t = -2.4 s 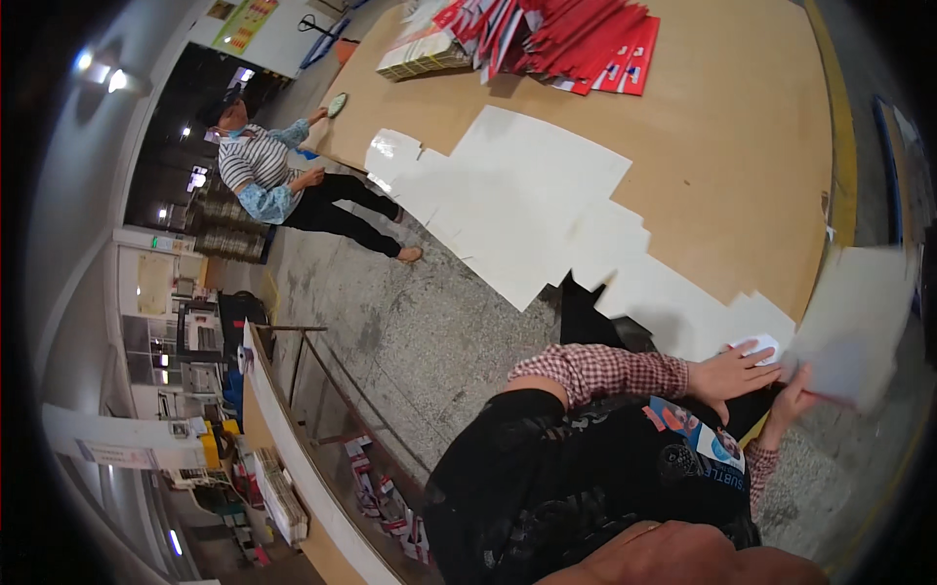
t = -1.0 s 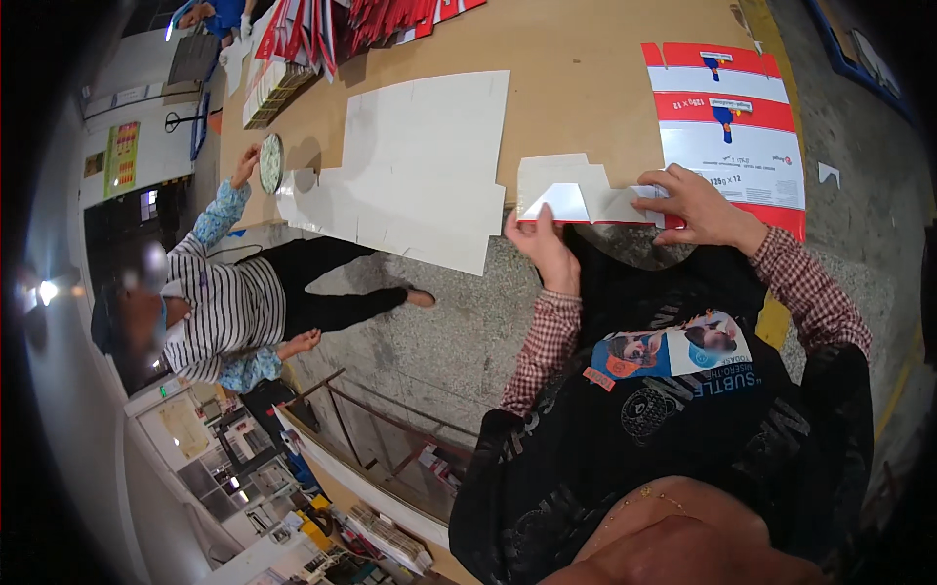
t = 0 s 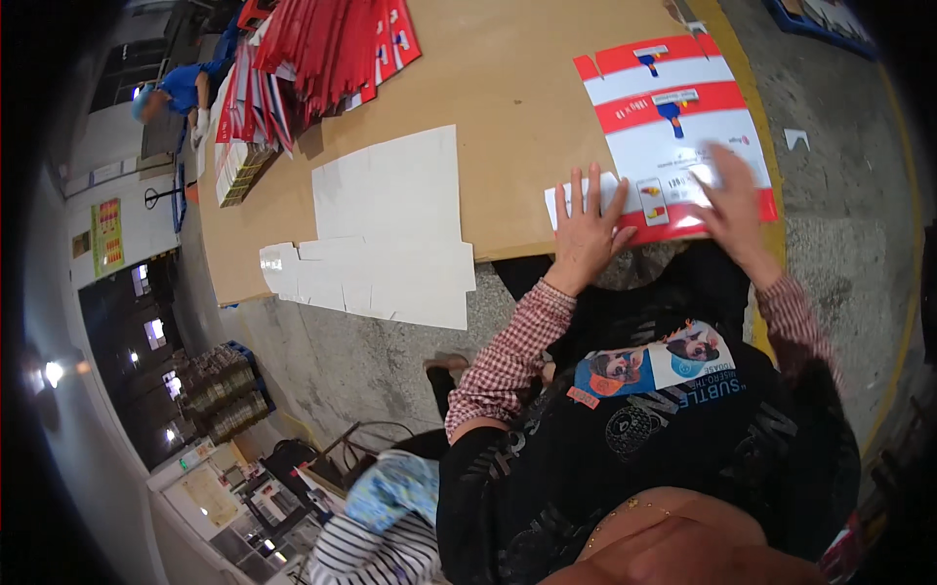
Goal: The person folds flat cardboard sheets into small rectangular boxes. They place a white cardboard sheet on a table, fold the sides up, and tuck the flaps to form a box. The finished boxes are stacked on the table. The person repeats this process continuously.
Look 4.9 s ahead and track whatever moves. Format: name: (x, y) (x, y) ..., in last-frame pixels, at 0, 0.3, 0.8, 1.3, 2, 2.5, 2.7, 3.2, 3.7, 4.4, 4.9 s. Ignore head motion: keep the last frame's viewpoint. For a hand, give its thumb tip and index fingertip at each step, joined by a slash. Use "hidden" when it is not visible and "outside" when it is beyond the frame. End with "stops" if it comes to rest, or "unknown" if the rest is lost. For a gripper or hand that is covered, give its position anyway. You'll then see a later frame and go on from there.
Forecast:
red and white cardboard box blank: (674, 154) (652, 98) outside (418, 9) stops
red and white cardboard box blank: (388, 234) (388, 234) (386, 240) (393, 227) (637, 133) (657, 152) (652, 158) (716, 187) (628, 142) (643, 157) (672, 158)
left hand: (630, 230)/(621, 179) (626, 192)/(615, 149) (480, 307)/(441, 290) (470, 288)/(467, 269) (613, 190)/(602, 187) (594, 240)/(592, 205) (607, 213)/(603, 185) (713, 307)/(722, 225) (578, 217)/(564, 203) (538, 278)/(523, 250) (517, 240)/(483, 235)
right hand: (694, 209)/(694, 166) (687, 184)/(691, 155) outside (528, 170)/(473, 121) (739, 167)/(753, 178) (692, 230)/(684, 189) (692, 225)/(682, 188) (727, 199)/(749, 155) (670, 210)/(657, 159) (627, 259)/(603, 220) (663, 269)/(641, 232)

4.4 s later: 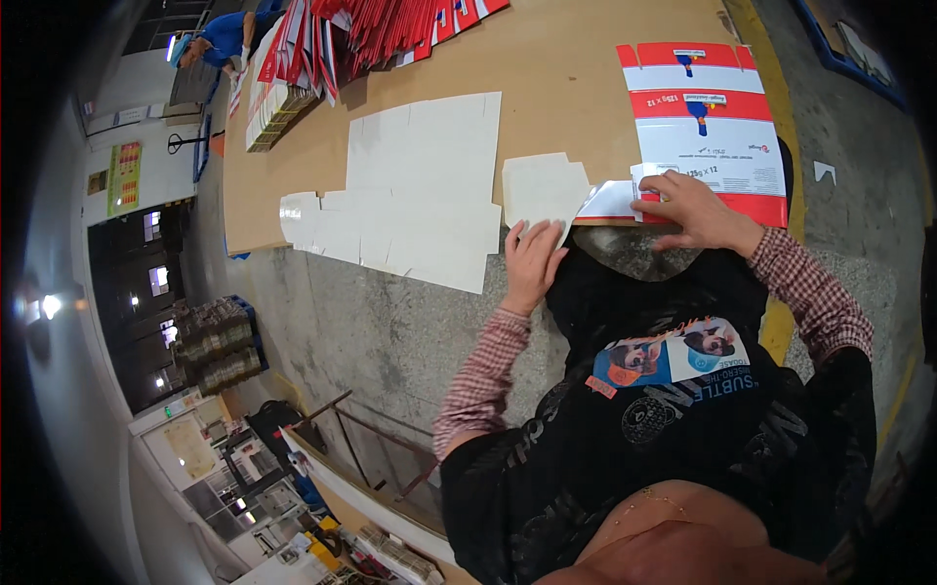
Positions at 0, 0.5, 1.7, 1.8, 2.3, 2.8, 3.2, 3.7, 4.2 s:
red and white cardboard box blank: (685, 154) (712, 159) (728, 161) (729, 152) (735, 158) (641, 62) outside outside outside
red and white cardboard box blank: (414, 193) (414, 193) (414, 193) (414, 193) (414, 193) (414, 193) (418, 169) (550, 163) (691, 128)
left hand: (569, 254)/(560, 223) (554, 213)/(523, 202) (683, 239)/(667, 167) (680, 246)/(662, 164) (679, 217)/(681, 170) (634, 180)/(603, 141) (497, 264)/(466, 241) (657, 241)/(650, 230) (671, 173)/(668, 163)
right hand: (659, 246)/(642, 205) (692, 261)/(676, 223) (709, 258)/(685, 215) (718, 237)/(699, 198) (727, 230)/(722, 197) (718, 131)/(714, 97) outside (682, 204)/(666, 192) (782, 174)/(789, 150)

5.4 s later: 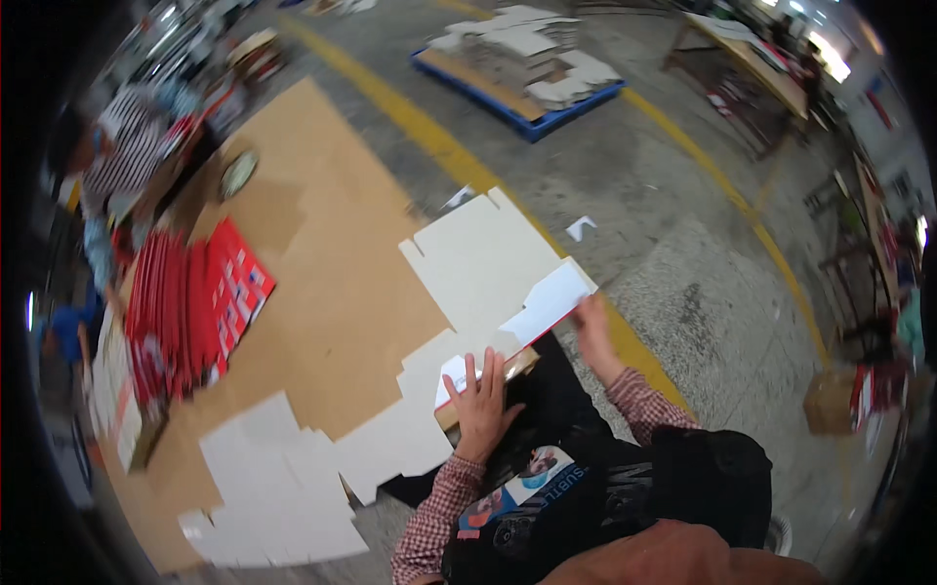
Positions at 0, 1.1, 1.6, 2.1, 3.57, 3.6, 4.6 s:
red and white cardboard box blank: (471, 307) (433, 343) (440, 351) (438, 347) (262, 223) (257, 235) (247, 295)
red and white cardboard box blank: (271, 490) (271, 490) (271, 490) (271, 490) (260, 485) (266, 492) (433, 326)
left hand: (523, 409)/(501, 357) (409, 463)/(395, 434) (376, 474)/(366, 482) (457, 436)/(397, 394) (351, 530)/(327, 527) (345, 530)/(326, 526) (456, 365)/(441, 351)
right hand: (574, 300)/(588, 281) (439, 433)/(405, 418) (467, 442)/(431, 429) (474, 405)/(428, 390) (276, 213)/(274, 204) (274, 211)/(271, 201) (502, 288)/(486, 254)

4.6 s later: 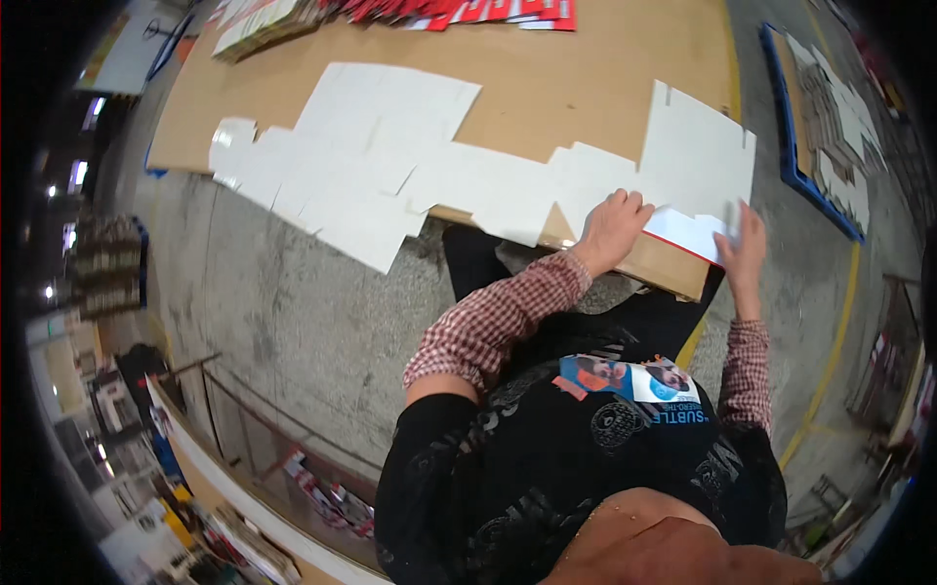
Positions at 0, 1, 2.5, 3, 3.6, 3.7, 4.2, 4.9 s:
red and white cardboard box blank: (651, 190) (684, 242) (670, 215) (687, 210) (696, 184) (698, 163) (602, 1) (565, 8)
red and white cardboard box blank: (359, 161) (359, 161) (359, 161) (359, 161) (359, 161) (359, 161) (356, 157) (627, 213)
left hand: (643, 234)/(646, 212) (645, 336)/(683, 273) (525, 231)/(496, 217) (614, 275)/(613, 200) (620, 228)/(632, 196) (638, 239)/(645, 198) (403, 264)/(375, 234) (618, 329)/(654, 253)
right hand: (721, 234)/(741, 203) (699, 262)/(719, 228) (599, 291)/(590, 249) (638, 282)/(635, 231) (696, 261)/(704, 245) (644, 240)/(664, 221) (623, 22)/(625, 5) (724, 293)/(721, 274)

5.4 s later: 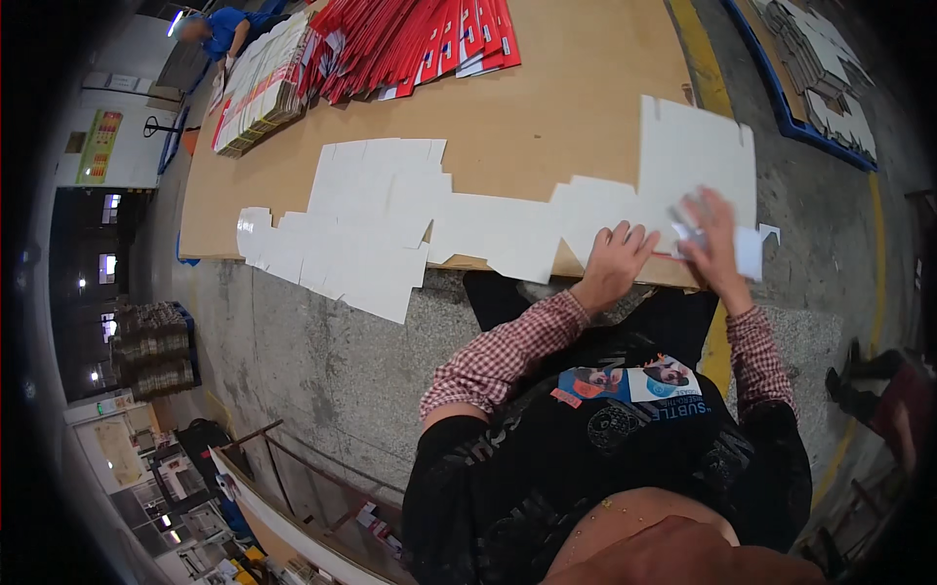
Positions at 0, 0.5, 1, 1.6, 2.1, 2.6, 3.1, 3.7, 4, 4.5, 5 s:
red and white cardboard box blank: (659, 208) (666, 224) (691, 223) (603, 187) (605, 196) (603, 200) (615, 194) (619, 191) (628, 183) (551, 168) (500, 41)
left hand: (637, 260)/(646, 233) (641, 287)/(654, 261) (673, 328)/(697, 250) (555, 258)/(548, 244) (522, 262)/(511, 261) (485, 286)/(454, 262) (579, 282)/(555, 215) (574, 253)/(567, 213) (567, 241)/(572, 206) (521, 246)/(494, 210) (398, 311)/(386, 294)
right hand: (682, 234)/(686, 205) (674, 276)/(672, 234) (734, 227)/(755, 196) (618, 262)/(606, 216) (552, 261)/(535, 213) (571, 282)/(553, 251) (599, 271)/(574, 230) (637, 256)/(635, 219) (728, 232)/(728, 217) (662, 192)/(652, 163) (517, 45)/(521, 40)

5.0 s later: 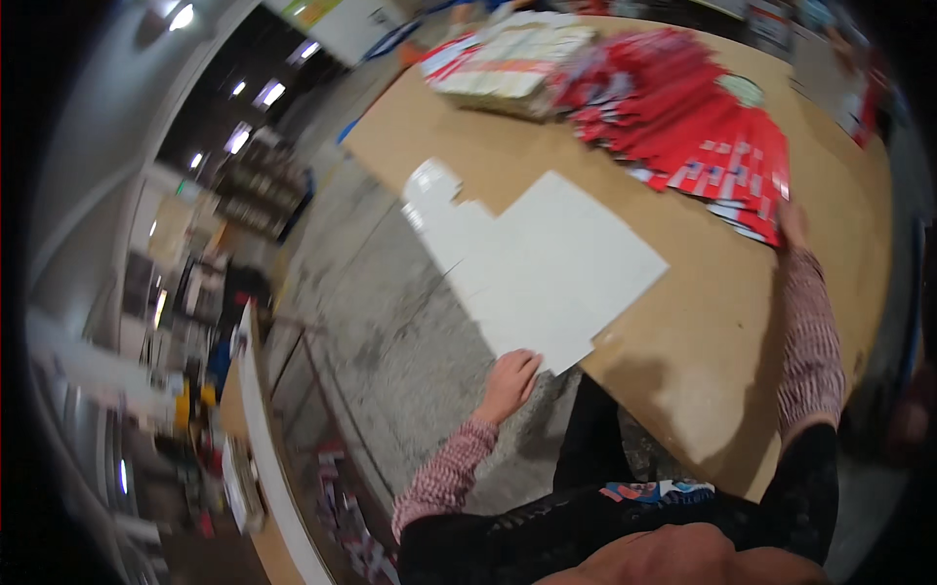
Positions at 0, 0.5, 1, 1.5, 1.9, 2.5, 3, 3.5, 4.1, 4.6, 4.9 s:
red and white cardboard box blank: (769, 183) (793, 203) stops
red and white cardboard box blank: (542, 275) (724, 410) (762, 430) (766, 433) (799, 488) (775, 414) (768, 409) (760, 435) (777, 439) (791, 428) (765, 373)
left hand: (535, 376)/(537, 356) (697, 512)/(744, 486) (732, 473)/(759, 459) (711, 471)/(736, 455) (704, 551)/(770, 516) (712, 430)/(720, 407) (655, 437)/(681, 414) (632, 398)/(623, 390) (703, 475)/(732, 417) (716, 440)/(746, 420) (691, 419)/(689, 377)
right hand: (778, 195)/(782, 191) (773, 510)/(781, 491) (782, 481)/(810, 462) (735, 491)/(757, 461) (796, 511)/(810, 500) (742, 476)/(779, 438) (691, 452)/(704, 415) (685, 485)/(696, 449) (716, 485)/(734, 453) (790, 513)/(802, 491) (794, 454)/(814, 422)

